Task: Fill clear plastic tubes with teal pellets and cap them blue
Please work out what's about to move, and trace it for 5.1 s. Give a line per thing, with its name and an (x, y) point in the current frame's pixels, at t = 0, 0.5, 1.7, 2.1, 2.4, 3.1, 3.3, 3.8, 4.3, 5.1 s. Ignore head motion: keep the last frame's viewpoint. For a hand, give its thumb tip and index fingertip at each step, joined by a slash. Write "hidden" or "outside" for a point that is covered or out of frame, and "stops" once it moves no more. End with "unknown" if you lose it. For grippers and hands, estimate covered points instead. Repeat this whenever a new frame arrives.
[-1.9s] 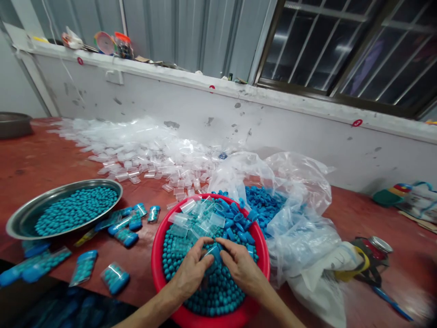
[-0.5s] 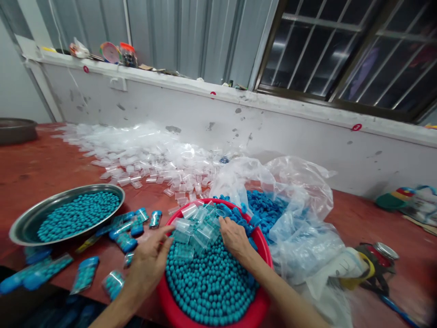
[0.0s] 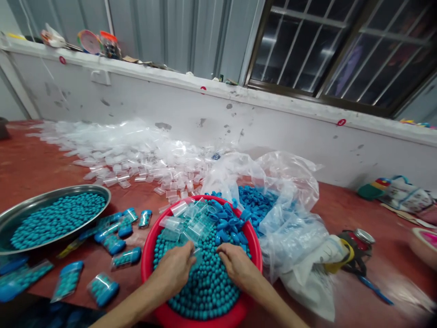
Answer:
clear tube of teal pellets: (193, 250) hidden (201, 268) (200, 256) (204, 261) (206, 260) (205, 259) (205, 261) (206, 257) (156, 232)
blue plastic cap: hidden hidden hidden hidden (215, 247) (211, 252) (209, 251) (207, 252) (206, 248) (162, 229)
left hand: (194, 259)/(194, 263) (215, 264)/(213, 260) (212, 259)/(204, 265) (208, 250)/(204, 251) (211, 256)/(208, 256) (211, 260)/(211, 256) (210, 257)/(211, 245) (209, 252)/(210, 245) (208, 253)/(209, 238) (158, 232)/(161, 223)
right hand: (219, 255)/(213, 260) (218, 251)/(212, 247) (229, 252)/(228, 251) (234, 239)/(231, 240) (215, 249)/(210, 247) (215, 251)/(206, 245) (215, 253)/(206, 250) (218, 260)/(208, 251) (196, 287)/(207, 238) (199, 267)/(198, 245)

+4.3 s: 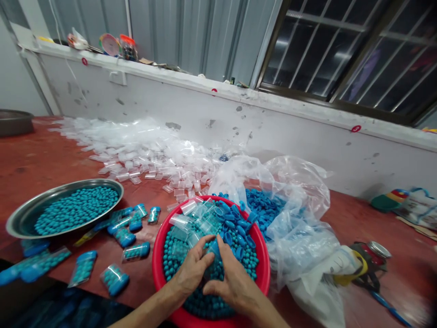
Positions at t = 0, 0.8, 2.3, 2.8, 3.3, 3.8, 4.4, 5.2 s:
clear tube of teal pellets: (214, 257) (167, 229) (103, 257) stops
blue plastic cap: (214, 248) (173, 226) hidden hidden hidden hidden hidden hidden
blue plastic cap: hidden hidden hidden hidden (222, 239) (219, 245) (220, 246) (218, 250)
left hand: (217, 253)/(218, 239) (171, 229)/(173, 220) unknown
right hand: (205, 286)/(215, 238) (207, 266)/(206, 244) (224, 256)/(219, 250) (228, 240)/(227, 227) (220, 245)/(219, 229) (221, 252)/(215, 241) (227, 249)/(221, 241) (226, 255)/(220, 258)

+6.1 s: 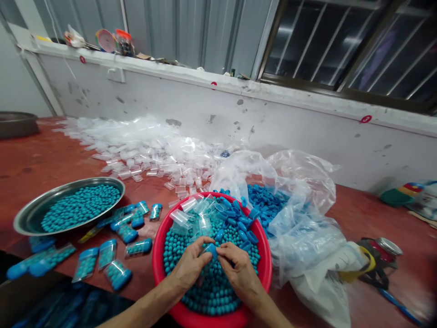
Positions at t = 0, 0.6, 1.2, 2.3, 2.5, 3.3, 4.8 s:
clear tube of teal pellets: (209, 256) (213, 251) (203, 254) (110, 251) stops
clear tube of teal pellets: hidden hidden hidden hidden (199, 246) hidden (207, 259)
left hand: (217, 252)/(216, 244) (216, 250)/(216, 234) (216, 250)/(214, 245) (183, 246)/(190, 239) (189, 252)/(197, 246) (179, 239)/(185, 232) (213, 247)/(214, 244)
right hand: (221, 255)/(212, 261) (219, 255)/(213, 237) (198, 274)/(203, 246) (200, 246)/(192, 243) (204, 252)/(202, 255) (195, 272)/(193, 261) (224, 242)/(222, 240)

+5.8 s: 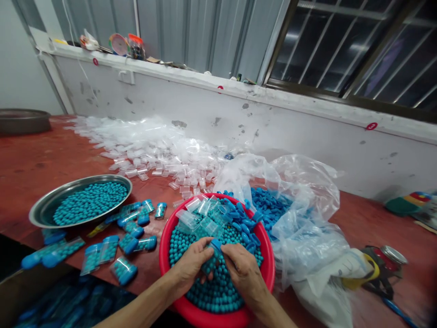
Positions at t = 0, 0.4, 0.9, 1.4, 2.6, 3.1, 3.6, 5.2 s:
clear tube of teal pellets: (211, 257) (209, 257) (213, 256) (209, 259) (137, 255) stops
left hand: (218, 247)/(219, 242) (219, 249)/(217, 245) (220, 251)/(218, 246) (217, 251)/(217, 250) (197, 240)/(208, 234) (206, 263)/(208, 270) unknown
right hand: (227, 254)/(216, 256) (225, 262)/(213, 264) (217, 261)/(215, 239) (199, 279)/(207, 245) unknown

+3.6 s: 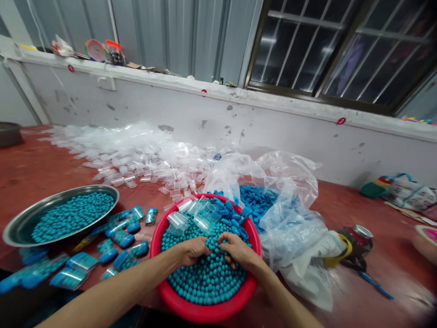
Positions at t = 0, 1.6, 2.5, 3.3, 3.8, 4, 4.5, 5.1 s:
clear tube of teal pellets: hidden (198, 255) (201, 254) (206, 252) (203, 252) (202, 249) (206, 250) (203, 248)
blue plastic cap: hidden hidden hidden (208, 242) (204, 243) (202, 240) (206, 242) (199, 240)

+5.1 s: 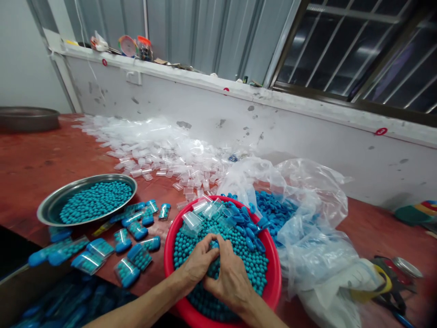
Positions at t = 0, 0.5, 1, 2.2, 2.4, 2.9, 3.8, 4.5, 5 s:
clear tube of teal pellets: (214, 252) (215, 253) (216, 256) (166, 230) (156, 225) stops
clear tube of teal pellets: hidden hidden hidden hidden hidden (245, 246) hidden (220, 262) (220, 262)
left hand: (224, 249)/(225, 242) (221, 250)/(224, 239) (221, 255)/(223, 253) (214, 248)/(228, 237) (222, 259)/(229, 250) (210, 234)/(216, 223) (236, 259)/(232, 263) (230, 254)/(223, 257) (228, 252)/(225, 253)
right hand: (207, 274)/(214, 235) (210, 273)/(217, 236) (202, 279)/(211, 244) (217, 247)/(218, 247) (226, 261)/(231, 263) (244, 250)/(243, 248) (232, 252)/(230, 248) (248, 241)/(243, 235) (252, 247)/(246, 238)

